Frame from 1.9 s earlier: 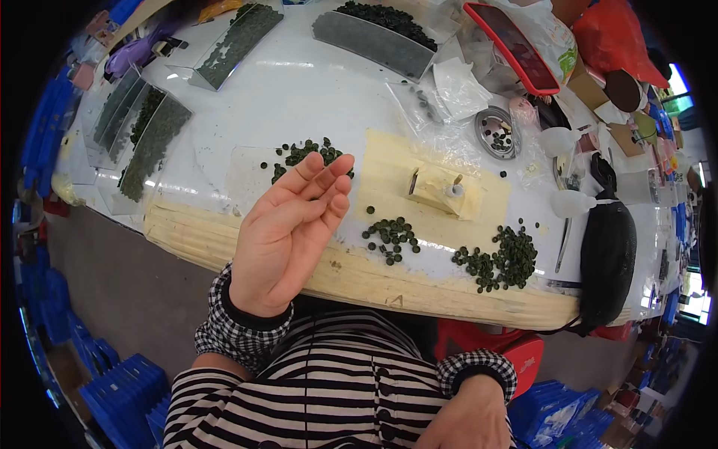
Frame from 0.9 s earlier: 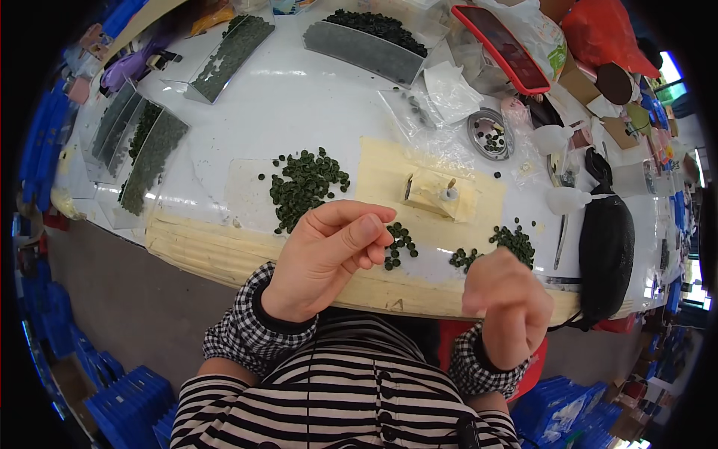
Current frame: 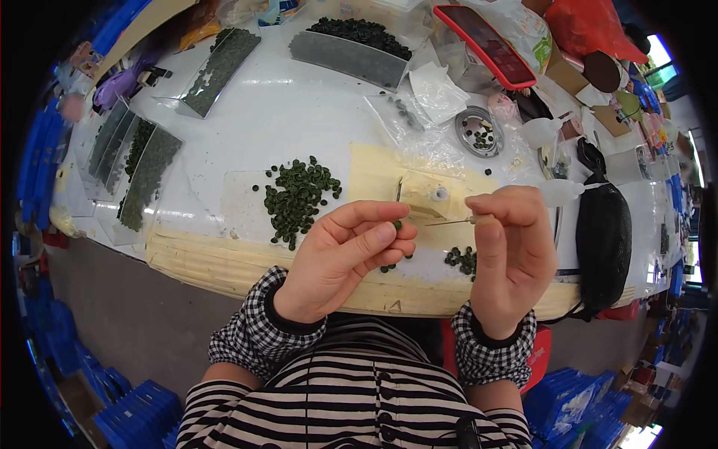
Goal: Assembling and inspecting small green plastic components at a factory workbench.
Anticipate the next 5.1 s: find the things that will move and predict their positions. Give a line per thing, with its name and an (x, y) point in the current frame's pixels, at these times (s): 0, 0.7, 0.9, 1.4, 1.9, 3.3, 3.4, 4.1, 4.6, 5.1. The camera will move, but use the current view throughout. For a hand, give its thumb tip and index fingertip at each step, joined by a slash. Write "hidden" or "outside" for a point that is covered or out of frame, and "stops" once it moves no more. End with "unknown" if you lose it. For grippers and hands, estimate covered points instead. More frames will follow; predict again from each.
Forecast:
thin glue applicator needle: (453, 221) (426, 223) (458, 198) (449, 185) stops
small green plastic disc: (397, 224) (402, 231) (401, 232) (392, 228) (395, 234) (412, 250) (413, 250) (414, 254) (412, 256) (408, 260)
left hand: (380, 227)/(401, 209) (389, 233)/(405, 216) (387, 232)/(403, 216) (376, 233)/(395, 215) (379, 237)/(396, 222) (400, 260)/(409, 239) (399, 261)/(409, 240) (402, 266)/(415, 244) (397, 265)/(407, 247) (396, 266)/(405, 252)
right hand: (469, 216)/(477, 206) (445, 214)/(445, 201) (470, 197)/(473, 190) (474, 216)/(484, 207) (458, 261)/(462, 254) (420, 267)/(422, 246) (417, 268)/(421, 246) (415, 271)/(420, 251) (411, 275)/(415, 255) (408, 278)/(410, 260)

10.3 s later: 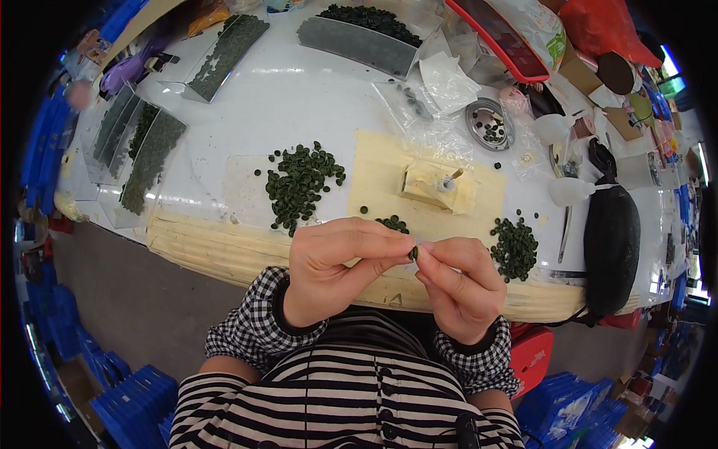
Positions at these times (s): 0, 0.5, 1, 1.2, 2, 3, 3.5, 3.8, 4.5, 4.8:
right hand: (414, 273)/(417, 252) (414, 273)/(416, 252) (414, 271)/(418, 250) (414, 271)/(418, 249) (416, 266)/(421, 245) (438, 262)/(443, 241) (458, 254)/(469, 234) (459, 254)/(467, 235) (481, 192)/(488, 169) (459, 181)/(465, 166)

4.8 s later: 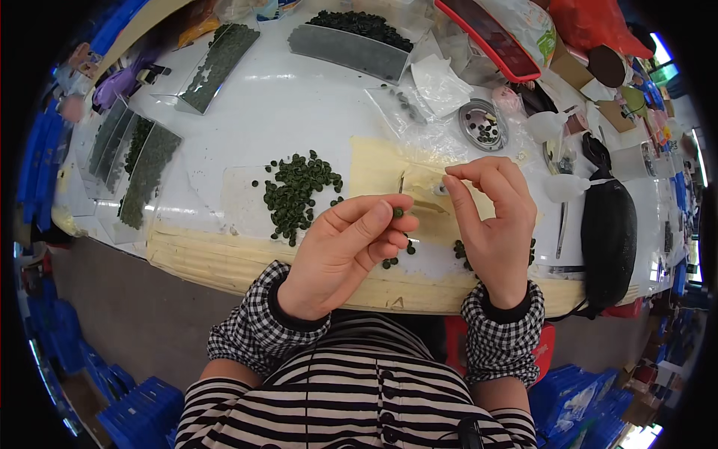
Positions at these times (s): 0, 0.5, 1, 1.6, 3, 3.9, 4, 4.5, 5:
thin glue applicator needle: (445, 176) (443, 215) (433, 218) (449, 180) (455, 184) stops
small green plastic disc: (397, 212) (406, 225) (403, 223) (399, 221) (416, 246) (411, 252) stops
small green plastic cap: hidden hidden hidden hidden (423, 242) (414, 250) stops
left hand: (375, 206)/(403, 198) (389, 227)/(405, 207) unknown
right hand: (453, 184)/(459, 169) (466, 211)/(468, 198) (453, 211)/(455, 198) (460, 183)/(468, 174) (424, 250)/(431, 239) (413, 275)/(416, 252) (412, 272)/(416, 249) (411, 273)/(415, 251) (406, 277)/(411, 252)

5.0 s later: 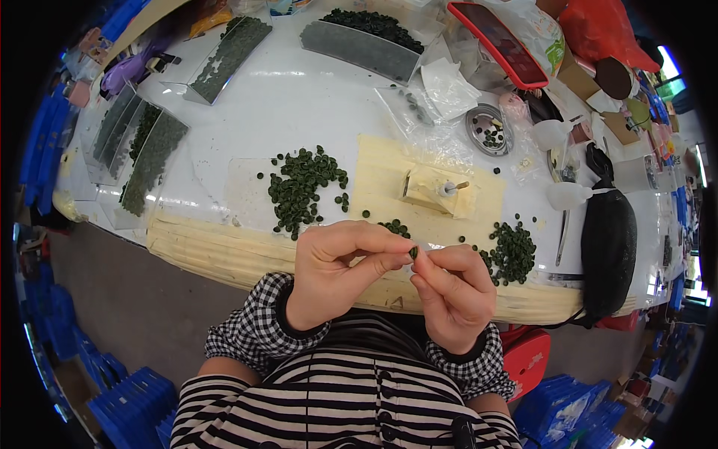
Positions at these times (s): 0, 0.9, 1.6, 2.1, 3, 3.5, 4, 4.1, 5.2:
small green plastic disc: (413, 253) (412, 255) (412, 257) (412, 257) (413, 256) (414, 251) (412, 248) (412, 248) (433, 249)
small green plastic cap: (416, 253) (415, 255) (415, 257) (415, 257) (415, 255) (416, 250) (413, 247) (413, 247) (433, 248)
left hand: (397, 260)/(408, 245) (397, 261)/(408, 245) (396, 261)/(407, 248) (396, 261)/(407, 248) (406, 264)/(408, 243) (406, 258)/(405, 240) (408, 254)/(405, 237) (408, 255)/(405, 238) (333, 210)/(337, 200)

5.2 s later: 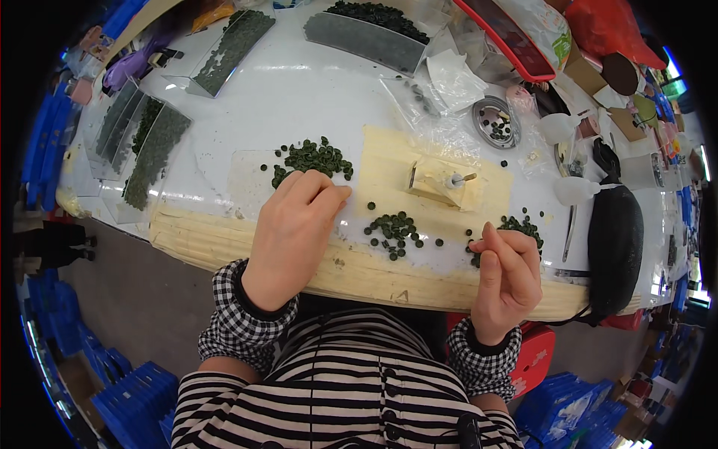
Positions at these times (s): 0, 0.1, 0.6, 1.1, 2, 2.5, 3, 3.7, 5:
thin glue applicator needle: (468, 177) (468, 177) (468, 177) (468, 177) (468, 177) (468, 177) (462, 175) (440, 220) (464, 172)
small green plastic disc: hidden hidden (260, 170) (275, 192) (388, 230) (405, 238) (404, 207) (418, 225) (404, 223)
left hand: (337, 203)/(341, 192) (328, 203)/(335, 192) (245, 174)/(256, 161) (258, 175)/(281, 160) (375, 238)/(387, 217) (392, 244)/(404, 226) (388, 211)/(405, 198) (406, 230)/(420, 216) (397, 229)/(406, 217)
right hand: (480, 247)/(487, 225) (478, 248)/(484, 227) (355, 264)/(342, 232) (339, 233)/(341, 228) (400, 240)/(404, 229) (414, 241)/(422, 236) (469, 183)/(474, 169) (464, 207)/(464, 203) (477, 237)/(481, 233)

